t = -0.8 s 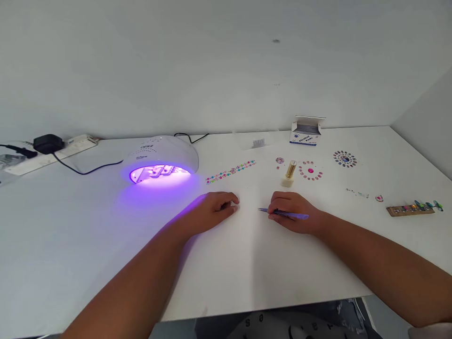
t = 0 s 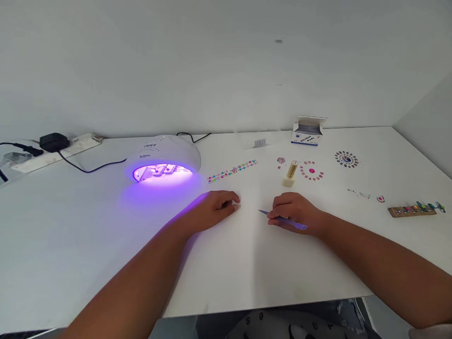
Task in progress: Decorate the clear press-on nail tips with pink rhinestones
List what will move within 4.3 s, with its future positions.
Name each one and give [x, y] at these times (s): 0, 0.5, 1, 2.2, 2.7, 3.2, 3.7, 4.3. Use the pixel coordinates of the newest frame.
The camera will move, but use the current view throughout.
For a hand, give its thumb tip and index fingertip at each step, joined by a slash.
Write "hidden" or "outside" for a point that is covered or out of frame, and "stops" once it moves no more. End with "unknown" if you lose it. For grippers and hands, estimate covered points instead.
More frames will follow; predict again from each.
blue tweezers: [284, 220] [283, 224] [284, 221] [284, 213] stops
right hand: [269, 222]/[271, 221] [268, 225]/[270, 224] [269, 226]/[270, 222] [275, 214]/[269, 215] stops

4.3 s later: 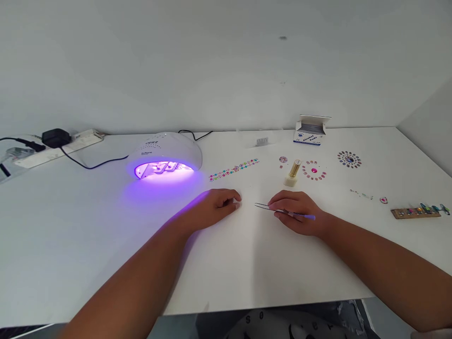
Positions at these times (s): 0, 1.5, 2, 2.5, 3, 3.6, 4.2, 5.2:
blue tweezers: [285, 212] [285, 212] [285, 213] [285, 211] [284, 213] [282, 214] [276, 214] [273, 220]
left hand: [239, 204]/[238, 206] [239, 203]/[238, 205] [239, 203]/[237, 205] [239, 203]/[237, 205] [239, 203]/[238, 205] [239, 203]/[238, 205] [238, 203]/[236, 206] [237, 192]/[237, 193]
right hand: [278, 214]/[271, 214] [278, 215]/[271, 215] [278, 213]/[272, 216] [279, 211]/[272, 215] [278, 213]/[270, 216] [275, 211]/[268, 212] [277, 209]/[272, 212] [282, 199]/[274, 194]

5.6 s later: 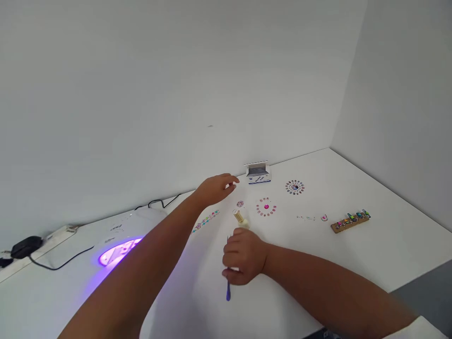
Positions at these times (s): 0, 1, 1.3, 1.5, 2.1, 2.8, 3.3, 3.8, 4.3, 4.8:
white alcohol pad packet: hidden hidden hidden hidden hidden hidden [246, 152] [187, 235] [193, 248] [202, 258]
white alcohol pad packet: hidden hidden hidden hidden hidden hidden [256, 148] [188, 215] [218, 251] [222, 258]
left hand: [235, 187]/[238, 185] [257, 176]/[255, 172] unknown
right hand: [224, 271]/[235, 265] [218, 273]/[225, 270] [219, 271]/[224, 269] [218, 270]/[223, 268] [219, 268]/[221, 268] [221, 266]/[224, 267] [221, 265]/[228, 266] [222, 267]/[235, 265] [230, 241]/[234, 237] [224, 257]/[228, 259]

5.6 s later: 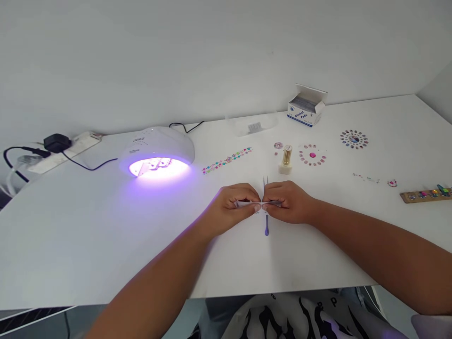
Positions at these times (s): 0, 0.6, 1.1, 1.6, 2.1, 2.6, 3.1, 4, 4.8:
white alcohol pad packet: [249, 203] [252, 207] [225, 190] [229, 191] [227, 209] [262, 145] stops
white alcohol pad packet: [270, 204] [269, 210] [272, 197] [275, 201] [275, 202] [275, 203] [268, 207] [268, 209] [265, 221]
left hand: [260, 205]/[261, 209] [261, 207]/[260, 215] [227, 183]/[225, 190] [228, 181]/[230, 185] [236, 196]/[228, 202] [211, 165]/[218, 164] [255, 207]/[258, 205] [257, 208]/[252, 216] [256, 212]/[246, 220]
right hand: [265, 206]/[272, 213] [264, 207]/[275, 215] [273, 191]/[288, 198] [274, 193]/[288, 198] [273, 194]/[288, 200] [273, 194]/[286, 200] [262, 203]/[272, 208] [269, 202]/[285, 205] [265, 211]/[277, 215]

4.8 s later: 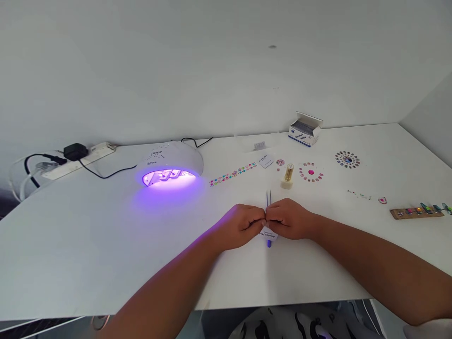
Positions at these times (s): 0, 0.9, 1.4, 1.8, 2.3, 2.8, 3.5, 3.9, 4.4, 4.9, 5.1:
white alcohol pad packet: [269, 232] [271, 226] [264, 216] [255, 215] [255, 209] [263, 203] [261, 207] [261, 207] [260, 208] [261, 209] [262, 212]
torn white packet strip: hidden [238, 208] [247, 184] [252, 135] [256, 138] hidden hidden hidden hidden hidden hidden
left hand: [260, 223]/[252, 230] [234, 198]/[230, 208] [244, 183]/[242, 191] [248, 136]/[247, 140] [242, 159]/[242, 161] [255, 208]/[257, 198] [253, 212]/[258, 206] [253, 209]/[258, 206] [253, 211]/[261, 205] [252, 211]/[261, 212] [254, 216]/[261, 217]
right hand: [269, 223]/[280, 227] [280, 225]/[285, 237] [274, 216]/[269, 218] [261, 214]/[263, 215] [263, 207]/[269, 213] [270, 201]/[282, 210] [268, 205]/[283, 212] [267, 204]/[283, 211] [266, 206]/[281, 213] [267, 208]/[279, 215] [266, 211]/[279, 217]

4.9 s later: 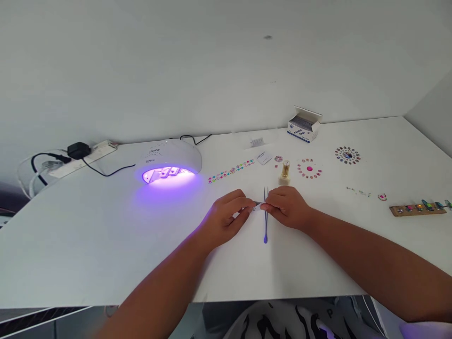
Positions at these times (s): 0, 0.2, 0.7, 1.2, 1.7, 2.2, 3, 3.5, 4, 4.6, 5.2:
white alcohol pad packet: [257, 206] [257, 210] [265, 225] [259, 217] [263, 215] [260, 224] [264, 110] hidden hidden hidden hidden
small white alcohol wipe: hidden hidden hidden hidden [248, 211] [229, 178] [239, 197] [239, 196] [242, 198] [240, 195] [233, 192]
left hand: [248, 208]/[256, 209] [250, 213]/[257, 215] [249, 220]/[255, 231] [241, 213]/[247, 225] [243, 215]/[250, 221] [227, 180]/[224, 180] [243, 196]/[248, 197] [242, 195]/[247, 197] [246, 198]/[250, 199] [245, 198]/[249, 198] [240, 191]/[242, 193]
right hand: [262, 205]/[275, 212] [262, 208]/[275, 214] [260, 211]/[273, 218] [264, 210]/[268, 215] [268, 206]/[276, 209] [265, 214]/[276, 216] [273, 109]/[277, 115] [267, 102]/[267, 100] [262, 230]/[250, 228] [267, 214]/[268, 217] [266, 217]/[268, 220]

